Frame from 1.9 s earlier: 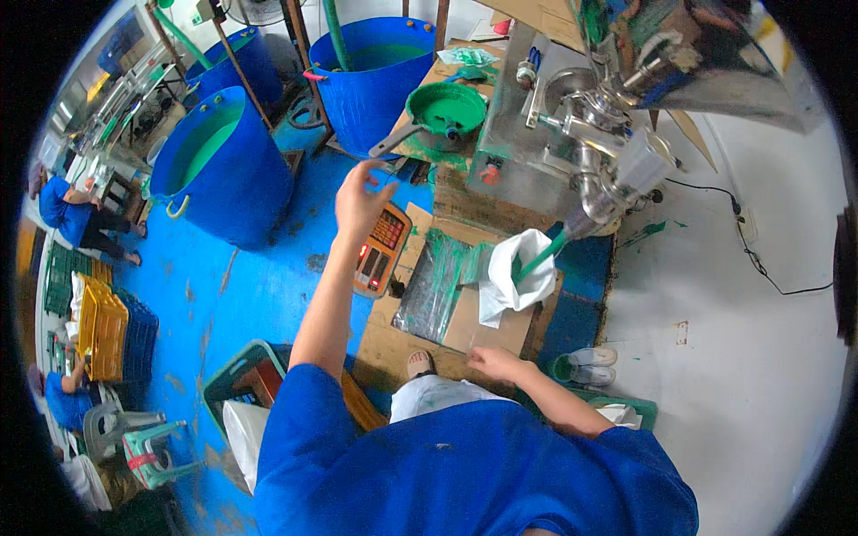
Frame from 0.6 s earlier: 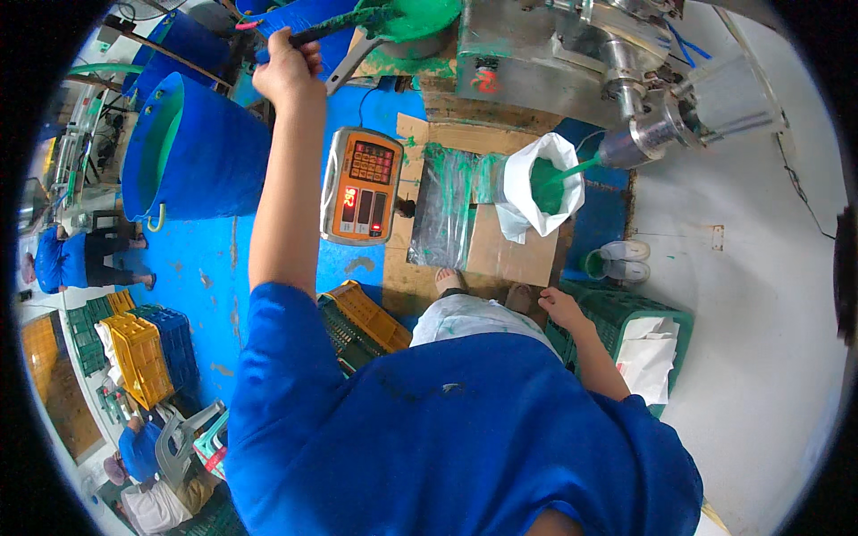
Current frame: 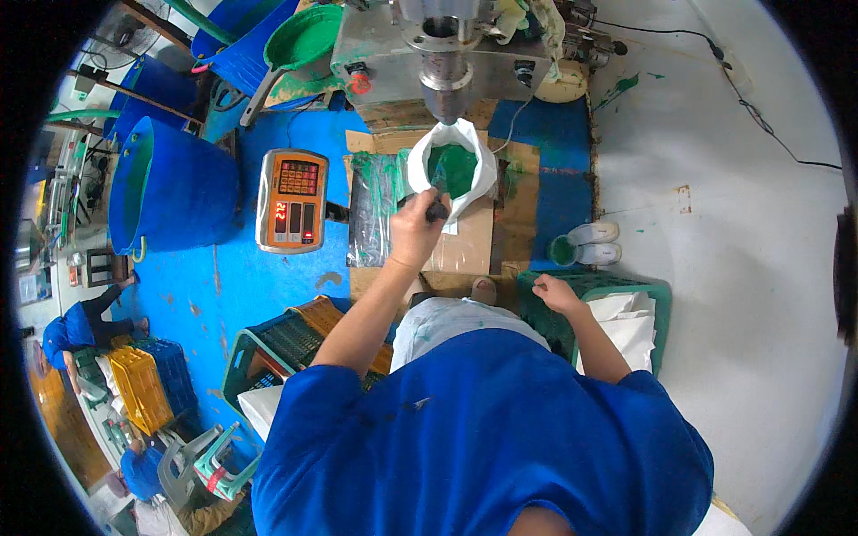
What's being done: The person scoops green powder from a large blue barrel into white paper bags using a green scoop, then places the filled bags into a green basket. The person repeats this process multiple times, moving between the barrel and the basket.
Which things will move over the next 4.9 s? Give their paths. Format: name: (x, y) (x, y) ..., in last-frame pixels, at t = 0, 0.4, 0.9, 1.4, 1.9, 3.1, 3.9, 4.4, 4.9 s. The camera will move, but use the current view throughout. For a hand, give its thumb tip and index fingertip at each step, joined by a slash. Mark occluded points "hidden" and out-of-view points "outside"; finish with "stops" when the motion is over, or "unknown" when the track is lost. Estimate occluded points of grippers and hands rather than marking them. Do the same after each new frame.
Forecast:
black-handled ladle: (437, 192) (432, 207) (410, 225) (387, 239) (393, 231) (435, 203) (284, 198) (272, 62) (274, 66)
green scoop pan with gray handle: (306, 40) (306, 40) (306, 40) (305, 48) (244, 125) (546, 202) (280, 155) (304, 46) (313, 59)
left hand: (445, 200)/(434, 194) (419, 205)/(419, 218) (404, 224)/(409, 234) (401, 220)/(401, 229) (398, 210)/(399, 213) (399, 216)/(392, 223) (263, 302)/(226, 282) (290, 269)/(295, 273) (444, 210)/(447, 201)
right hand: (533, 288)/(537, 283) (535, 294)/(535, 294) (273, 110)/(286, 109) (276, 96)/(286, 94) (295, 200)/(306, 193) (554, 273)/(563, 269) (336, 223)/(348, 223) (289, 94)/(290, 106) (500, 123)/(499, 132)

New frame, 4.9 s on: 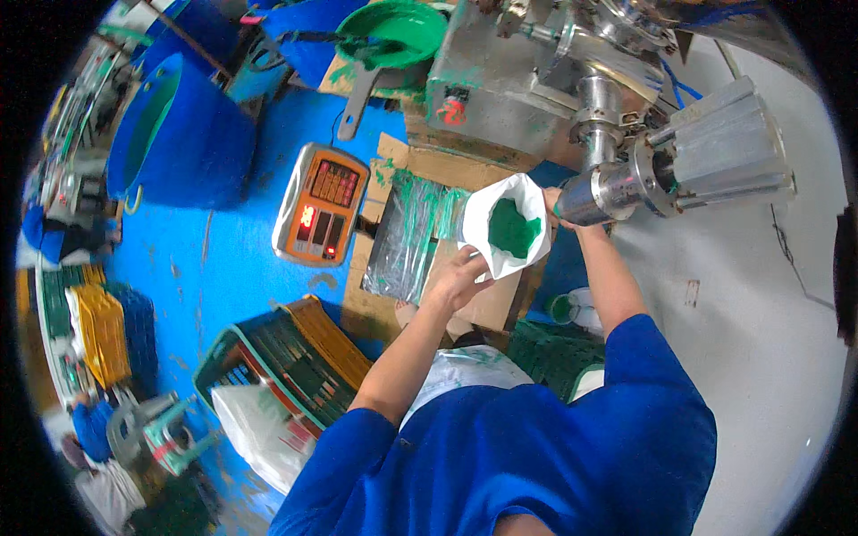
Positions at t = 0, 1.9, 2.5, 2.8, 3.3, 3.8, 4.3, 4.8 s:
white paper bag: (508, 226) (273, 460) hidden hidden hidden hidden hidden hidden
white paper bag: hidden hidden (601, 408) (604, 415) (496, 298) (505, 207) (500, 201) (520, 200)
left hand: (486, 258)/(488, 247) (223, 421)/(231, 427) (455, 317)/(442, 323) (519, 355)/(509, 355) (477, 271)/(476, 272) (465, 175)/(451, 181) (486, 243)/(499, 219) (449, 304)/(455, 292)
right hand: (556, 178)/(550, 185) (184, 381)/(179, 368) (590, 378)/(588, 381) (594, 399)/(592, 389) (503, 270)/(494, 279) (541, 193)/(540, 207) (548, 187)/(541, 190) (563, 172)/(540, 173)

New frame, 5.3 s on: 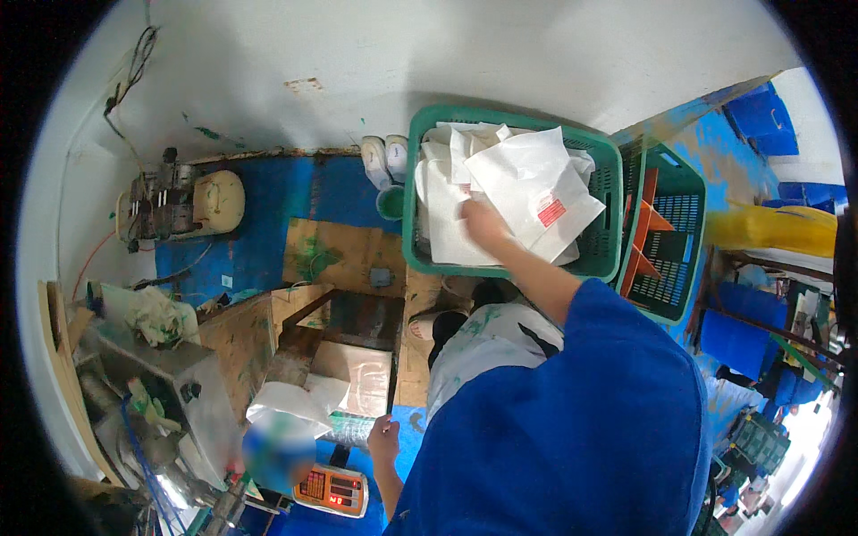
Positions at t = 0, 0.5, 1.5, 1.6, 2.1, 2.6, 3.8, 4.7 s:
black-handled ladle: hidden hidden (257, 524) (258, 525) outside outside (349, 491) outside
green scoop pan with gray handle: hidden hidden (253, 531) (254, 532) outside outside (343, 407) outside
left hand: (396, 423)/(389, 416) (418, 400)/(411, 392) (410, 508)/(409, 504) (384, 526)/(385, 523) outside outside (355, 498)/(361, 494) outside
right hand: (465, 223)/(460, 219) (542, 257)/(536, 252) (275, 512)/(282, 509) (279, 510)/(284, 508) (340, 523)/(343, 517) (396, 502)/(397, 496) (426, 378)/(431, 368) (371, 515)/(374, 510)

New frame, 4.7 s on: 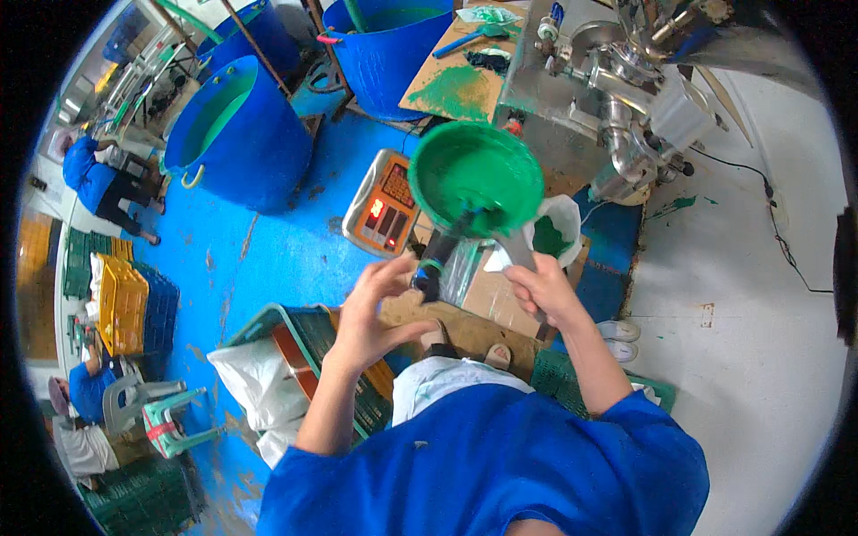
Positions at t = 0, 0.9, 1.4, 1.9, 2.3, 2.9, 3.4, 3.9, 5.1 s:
black-handled ladle: (453, 239) (430, 74) stops
green scoop pan with gray handle: (476, 180) (474, 81) stops
white paper bag: (554, 232) (554, 232) (552, 251) (456, 385) (326, 497) (350, 442) (342, 438) hidden hidden
white paper bag: hidden hidden hidden hidden hidden hidden (620, 445) (586, 431) (632, 435)
left hand: (427, 318)/(411, 259) (475, 271)/(473, 271) (528, 275)/(521, 272) (440, 393)/(431, 381) (384, 497)/(383, 488) (348, 455)/(351, 449) (331, 429)/(331, 425) (467, 378)/(466, 372) (597, 344)/(598, 340)
right hand: (510, 269)/(516, 276) (554, 222)/(554, 224) (575, 226)/(579, 214) (487, 308)/(486, 301) (316, 465)/(319, 455) (335, 414)/(333, 403) (469, 356)/(471, 347) (548, 451)/(548, 448) (614, 451)/(614, 452)

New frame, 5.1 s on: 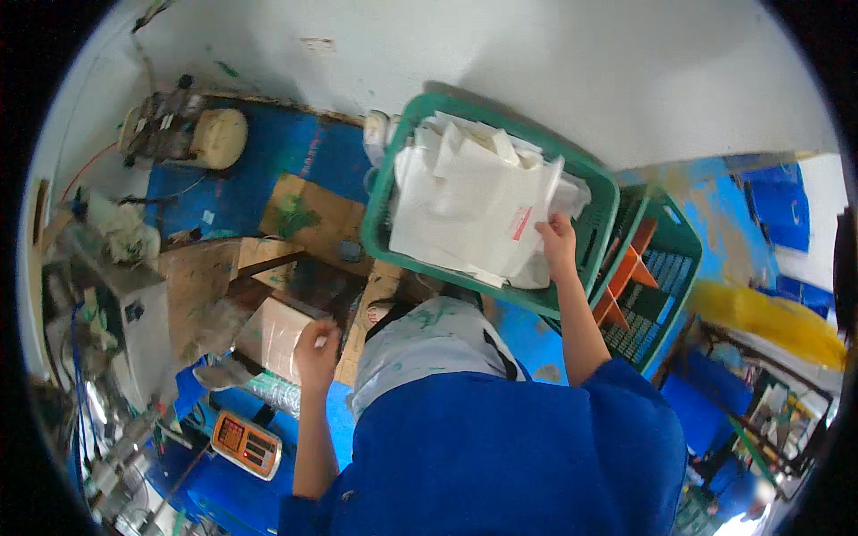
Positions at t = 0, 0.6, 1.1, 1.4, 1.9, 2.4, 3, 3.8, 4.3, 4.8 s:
white paper bag: (503, 218) (289, 423) (234, 365) (234, 365) (219, 365) (221, 349) (237, 360) stops
bunch of empty white paper bags: (463, 145) (463, 145) (463, 145) (463, 145) (463, 145) (463, 145) (495, 185) (555, 157) (512, 185) (446, 217)
left hand: (336, 333)/(334, 325) (271, 423)/(283, 401) (220, 382)/(227, 382) (255, 356)/(231, 344) (253, 391)/(250, 385) (313, 392)/(313, 384) (323, 372)/(315, 365) (340, 353)/(338, 351) (339, 360)/(338, 358) (357, 364)/(340, 353)
right hand: (530, 230)/(533, 225) (276, 409)/(295, 404) (226, 318)/(242, 308) (217, 330)/(227, 318) (204, 326)/(217, 328) (224, 305)/(234, 301) (517, 194)/(522, 180) (643, 181)/(635, 159) (569, 197)/(574, 194) (442, 227)/(447, 201)

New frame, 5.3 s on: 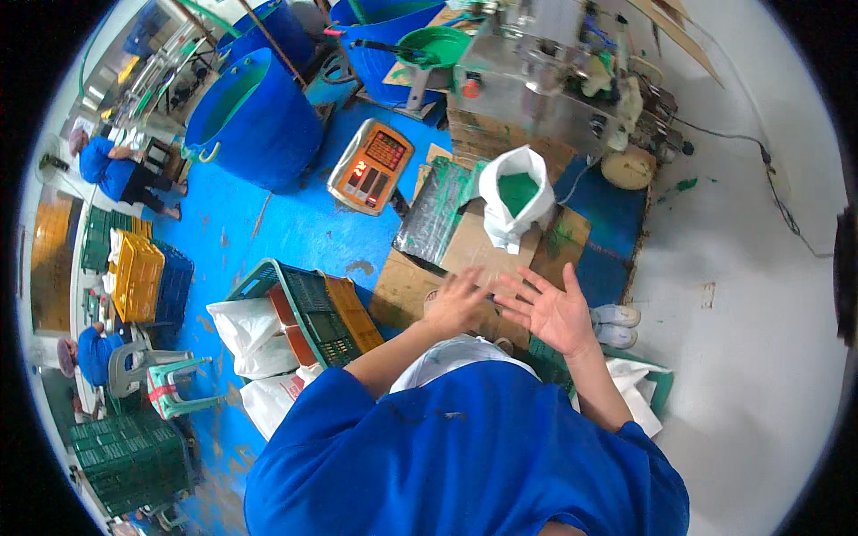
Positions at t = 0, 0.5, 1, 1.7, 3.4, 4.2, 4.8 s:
black-handled ladle: (391, 50) (391, 50) (407, 30) (377, 29) (400, 71) (451, 61) (451, 61)
white paper bag: (516, 194) (516, 194) (516, 194) (516, 194) (516, 194) (522, 193) (441, 245)
left hand: (478, 316)/(492, 290) (360, 130)/(356, 131) (402, 29)/(392, 26) (355, 19)/(349, 26) (345, 67)/(339, 77) (504, 213)/(500, 212) (418, 242)/(413, 234)
right hand: (567, 264)/(522, 269) (431, 109)/(432, 117) (417, 79)/(420, 86) (433, 168)/(435, 166) (576, 261)/(568, 260) (546, 171)/(552, 171) (472, 190)/(481, 193)

